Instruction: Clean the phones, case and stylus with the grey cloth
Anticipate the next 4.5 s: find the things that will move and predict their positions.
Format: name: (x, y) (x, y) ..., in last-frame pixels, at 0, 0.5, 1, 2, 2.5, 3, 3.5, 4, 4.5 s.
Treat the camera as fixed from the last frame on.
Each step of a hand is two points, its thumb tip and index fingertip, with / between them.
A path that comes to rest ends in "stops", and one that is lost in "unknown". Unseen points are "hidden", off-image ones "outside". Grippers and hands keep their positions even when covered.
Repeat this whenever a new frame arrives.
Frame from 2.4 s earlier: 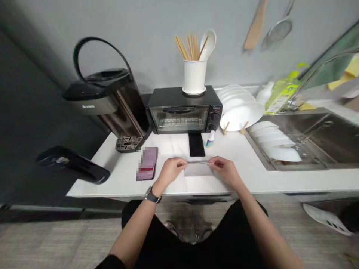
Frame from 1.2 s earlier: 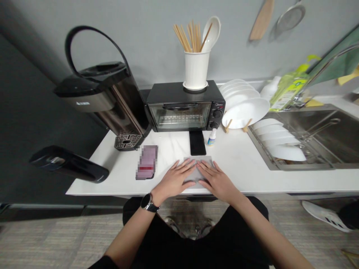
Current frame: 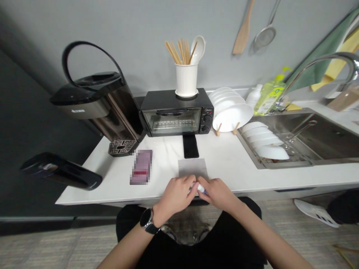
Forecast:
small white and blue spray bottle: (201, 189) (229, 183) (211, 169) (204, 170) (204, 170) (206, 180) (208, 191) (223, 149) (220, 142)
left hand: (198, 185)/(195, 188) (175, 175)/(170, 187) (175, 167)/(173, 179) (174, 167)/(171, 181) (174, 167)/(171, 180) (189, 176)/(185, 180) (212, 194)/(204, 193) (191, 182)/(192, 168) (188, 197)/(190, 176)
right hand: (198, 192)/(198, 189) (220, 182)/(225, 187) (208, 171)/(202, 157) (202, 171)/(196, 165) (202, 171)/(196, 164) (205, 184)/(199, 167) (205, 195)/(204, 182) (219, 149)/(223, 144) (204, 189)/(200, 172)

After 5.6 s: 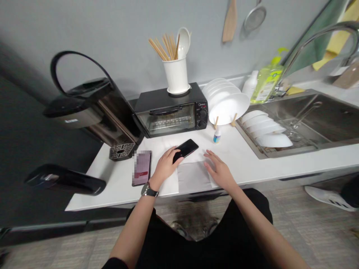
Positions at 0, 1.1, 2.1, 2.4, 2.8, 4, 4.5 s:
grey cleaning cloth: (194, 176) (194, 176) (194, 176) (194, 176) (194, 176) (194, 176) (209, 168)
black smartphone: (185, 149) (196, 161) (199, 165) (197, 167) (181, 159) (186, 146) (186, 146)
translucent black-edged phone case: hidden hidden hidden hidden (198, 170) (193, 166) (179, 169)
left hand: (181, 158)/(180, 152) (193, 171)/(191, 153) (201, 180)/(192, 154) (200, 179)/(193, 158) (188, 170)/(178, 152) (189, 181)/(185, 162) (177, 180)/(169, 162)
right hand: (204, 163)/(202, 156) (203, 147)/(202, 152) (212, 156)/(205, 150) (210, 158)/(204, 151) (212, 156)/(210, 153) (215, 155)/(214, 149) (224, 159)/(225, 163)

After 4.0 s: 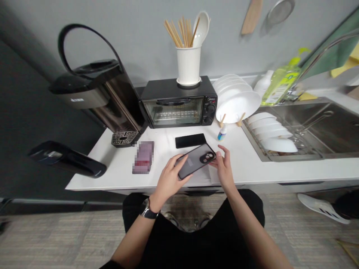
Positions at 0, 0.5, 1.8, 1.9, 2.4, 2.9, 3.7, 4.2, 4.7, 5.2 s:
grey cleaning cloth: (201, 176) (209, 163) (192, 151) (190, 152) (199, 155) (182, 158) (182, 159) (198, 154) (183, 161) (193, 153)
translucent black-edged phone case: (196, 161) (182, 162) (194, 163) (194, 162) (196, 163) (198, 163) (199, 163) (196, 164) (198, 161) (194, 161)
left hand: (190, 175)/(188, 156) (178, 173)/(172, 154) (190, 174)/(185, 148) (188, 173)/(184, 148) (190, 176)/(183, 147) (183, 174)/(180, 149) (183, 175)/(182, 150) (191, 177)/(186, 149) (187, 175)/(184, 149) (190, 175)/(186, 149)
right hand: (220, 152)/(219, 147) (228, 157)/(228, 161) (196, 168)/(200, 157) (186, 168)/(191, 159) (207, 173)/(206, 162) (181, 180)/(178, 171) (176, 184)/(179, 171) (197, 171)/(204, 156) (186, 183)/(186, 172) (191, 166)/(198, 156)

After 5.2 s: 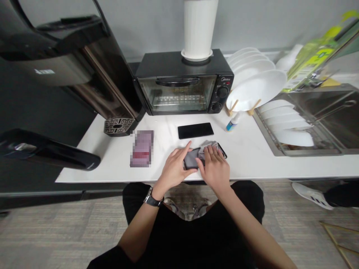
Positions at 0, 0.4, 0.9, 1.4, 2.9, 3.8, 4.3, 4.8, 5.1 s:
grey cleaning cloth: (206, 149) (196, 163) (206, 150) (213, 155) (197, 162) (214, 159) (191, 158) (216, 152) (197, 155)
translucent black-edged phone case: (200, 155) (204, 156) (198, 156) (201, 157) (206, 156) (202, 159) (206, 155) (203, 157) (208, 152)
left hand: (195, 169)/(191, 141) (193, 170)/(189, 141) (192, 167)/(191, 141) (195, 171)/(190, 141) (194, 173)/(192, 143) (195, 172)/(193, 145) (188, 167)/(191, 143) (196, 171)/(194, 145) (189, 166)/(191, 144)
right hand: (196, 160)/(204, 149) (197, 176)/(195, 166) (191, 161)/(202, 149) (211, 168)/(210, 156) (198, 179)/(197, 166) (209, 173)/(208, 160) (177, 176)/(184, 160) (210, 168)/(215, 151) (180, 169)/(190, 153)

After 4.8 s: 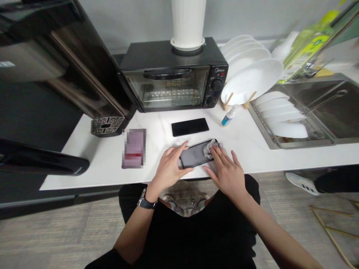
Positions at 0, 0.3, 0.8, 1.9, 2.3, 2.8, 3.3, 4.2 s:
grey cleaning cloth: (212, 149) (193, 152) (212, 147) (188, 155) (211, 152) (186, 156) (212, 149) (201, 150)
translucent black-edged phone case: (199, 154) (204, 149) (199, 153) (202, 151) (199, 154) (203, 152) (201, 153) (197, 154)
left hand: (192, 169)/(189, 142) (184, 164)/(186, 141) (192, 168)/(188, 141) (186, 164)/(188, 140) (192, 169)/(189, 139) (184, 164)/(188, 140) (193, 169)/(191, 141) (192, 167)/(190, 141)
right hand: (207, 165)/(212, 148) (175, 169)/(186, 151) (207, 163)/(211, 146) (172, 175)/(186, 152) (209, 170)/(211, 152) (170, 180)/(183, 156) (206, 162)/(213, 145) (192, 161)/(202, 145)

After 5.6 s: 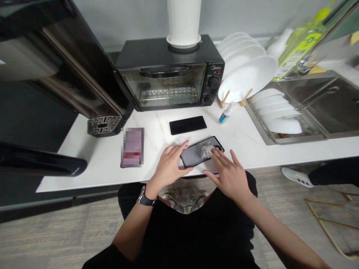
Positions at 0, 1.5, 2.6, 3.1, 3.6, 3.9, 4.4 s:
grey cleaning cloth: (208, 152) (187, 157) (210, 145) (187, 155) (206, 143) (187, 154) (196, 145)
translucent black-edged phone case: (198, 152) (202, 149) (199, 151) (201, 148) (197, 151) (202, 147) (207, 145)
right hand: (205, 172)/(210, 154) (184, 183)/(189, 160) (207, 163)/(214, 145) (180, 184)/(185, 161) (188, 158)/(201, 141) (180, 182)/(184, 161) (179, 164)/(192, 145)

